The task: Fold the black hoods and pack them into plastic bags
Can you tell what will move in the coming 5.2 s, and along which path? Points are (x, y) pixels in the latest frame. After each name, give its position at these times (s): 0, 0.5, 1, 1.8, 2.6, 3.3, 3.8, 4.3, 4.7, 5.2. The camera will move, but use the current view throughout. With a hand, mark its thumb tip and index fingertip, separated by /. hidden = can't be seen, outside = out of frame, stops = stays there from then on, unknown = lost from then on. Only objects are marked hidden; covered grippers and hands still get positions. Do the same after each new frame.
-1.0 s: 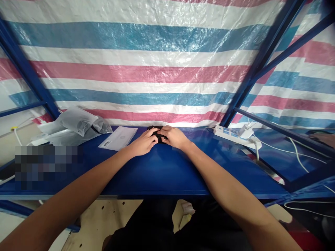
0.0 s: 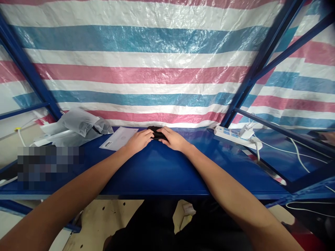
black folded hood: (157, 134) (156, 135) (158, 137) (157, 139) (159, 141) (161, 140) (162, 140) (161, 141) (160, 140) (157, 140)
left hand: (152, 139)/(156, 138) (154, 140)/(155, 139) (154, 138)/(156, 138) (157, 142)/(159, 138) (156, 135)/(152, 142) (155, 138)/(160, 136) (158, 148)/(162, 136) (156, 149)/(157, 143) (155, 148)/(158, 137) (151, 148)/(157, 128)
right hand: (161, 140)/(156, 132) (162, 139)/(154, 135) (161, 139)/(157, 139) (161, 140)/(159, 142) (159, 146)/(157, 140) (160, 145)/(157, 136) (161, 140)/(162, 138) (162, 148)/(157, 137) (161, 145)/(156, 137) (156, 146)/(152, 134)

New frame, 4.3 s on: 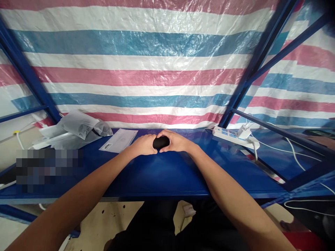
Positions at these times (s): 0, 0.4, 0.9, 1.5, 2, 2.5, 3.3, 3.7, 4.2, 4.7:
black folded hood: (161, 142) (160, 141) (156, 141) (168, 126) (163, 128) (157, 129) (149, 137) stops
white ROCKBROS plastic bag: (119, 141) (119, 141) (119, 141) (122, 141) (129, 133) (138, 134) (145, 135) (145, 137) (146, 140) (147, 139)
left hand: (156, 151)/(157, 144) (154, 149)/(158, 138) (151, 149)/(156, 129) (132, 137)/(130, 136) (130, 132)/(131, 127) (142, 139)/(140, 131) (148, 145)/(152, 130) (152, 147)/(153, 126) (150, 144)/(153, 131) (151, 144)/(152, 131)
right hand: (162, 149)/(157, 139) (161, 146)/(156, 139) (156, 147)/(151, 135) (169, 131)/(170, 123) (165, 133)/(166, 124) (162, 135)/(161, 125) (156, 143)/(147, 144) (155, 142)/(145, 142) (156, 142)/(146, 134) (158, 140)/(150, 134)

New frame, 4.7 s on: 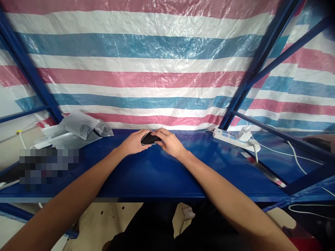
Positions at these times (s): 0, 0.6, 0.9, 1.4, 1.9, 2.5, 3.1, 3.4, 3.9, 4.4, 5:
black folded hood: (150, 139) (152, 137) (153, 138) (152, 135) (156, 132) (163, 131) hidden hidden hidden hidden hidden
white ROCKBROS plastic bag: (147, 140) (148, 138) (148, 137) (149, 133) (151, 134) (155, 132) (153, 136) (155, 136) (153, 135) (154, 139) (154, 139)
left hand: (150, 145)/(152, 132) (149, 137)/(152, 130) (147, 136)/(152, 129) (143, 139)/(148, 133) (145, 136)/(149, 132) (149, 139)/(154, 139) (150, 138)/(157, 134) (149, 136)/(155, 132) (145, 129)/(147, 132) (152, 137)/(153, 133) (152, 135)/(152, 134)
right hand: (158, 141)/(150, 135) (154, 142)/(153, 136) (154, 147)/(152, 137) (159, 140)/(157, 135) (158, 140)/(157, 133) (147, 142)/(146, 140) (156, 136)/(155, 135) (164, 132)/(163, 132) (163, 132)/(165, 126) stops

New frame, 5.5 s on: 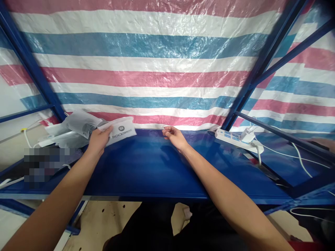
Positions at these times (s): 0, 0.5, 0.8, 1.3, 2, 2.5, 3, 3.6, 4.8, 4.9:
white ROCKBROS plastic bag: (118, 130) (102, 137) (98, 138) stops
frosted plastic bag with QR code: (84, 123) (84, 123) (82, 120) (97, 96) (156, 137) (154, 138) (153, 139) (154, 133) stops
left hand: (115, 127)/(114, 126) (97, 133)/(95, 126) (110, 126)/(104, 124) (119, 108)/(102, 90) (143, 132)/(143, 123) (149, 135)/(151, 136) (150, 137)/(154, 137) (142, 132)/(146, 131) (144, 132)/(145, 135) (145, 134)/(146, 132)
right hand: (162, 132)/(164, 129) (159, 135)/(162, 132) (159, 135)/(161, 133) (160, 134)/(162, 132) (165, 131)/(163, 132) (160, 134)/(157, 130) (155, 139)/(151, 138) (172, 131)/(171, 132) (167, 132)/(166, 132) (167, 133)/(163, 131)

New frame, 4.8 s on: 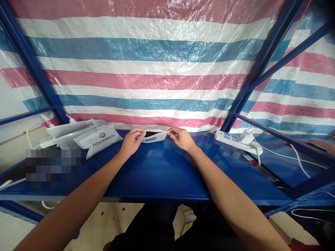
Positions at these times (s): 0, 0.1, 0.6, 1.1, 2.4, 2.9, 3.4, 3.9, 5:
frosted plastic bag with QR code: (154, 135) (154, 135) (152, 133) (156, 135) (137, 141) (135, 143) stops
black hood with orange logo: (151, 134) (153, 135) (158, 140) hidden (168, 144) (168, 145) (170, 137) (163, 175) (175, 160)
left hand: (145, 133)/(146, 137) (146, 136)/(147, 134) (156, 146)/(162, 135) (148, 133)/(150, 137) (149, 145)/(150, 140) (147, 145)/(144, 139) (143, 142)/(140, 137) stops
right hand: (168, 133)/(166, 133) (167, 134)/(164, 132) (159, 144)/(156, 137) (156, 139)/(156, 135) (165, 139)/(167, 136) (169, 138)/(171, 134) (174, 129)/(175, 123) (165, 153)/(163, 153) (158, 152)/(162, 140)

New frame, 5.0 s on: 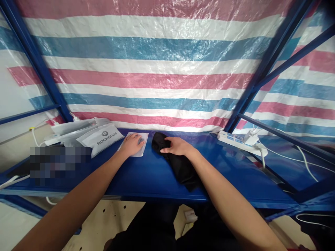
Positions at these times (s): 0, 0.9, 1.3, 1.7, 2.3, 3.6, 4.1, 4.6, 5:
white ROCKBROS plastic bag: (103, 137) (103, 137) (103, 137) (103, 137) (103, 137) (154, 137) stops
black hood with orange logo: (177, 160) (184, 154) (189, 158) (188, 157) (200, 154) stops
left hand: (144, 141)/(142, 137) (144, 141)/(142, 138) (144, 141)/(142, 137) (146, 142)/(143, 137) (146, 141)/(141, 136) (155, 143)/(159, 143) (156, 140)/(159, 137) (150, 134)/(152, 132) (143, 130)/(144, 129)
right hand: (160, 152)/(164, 140) (191, 132)/(192, 133) (202, 126)/(204, 127) (162, 149)/(165, 137) (173, 143)/(182, 135) (155, 146)/(154, 128) (164, 139)/(160, 133) (166, 134)/(165, 136) (169, 133)/(167, 131)

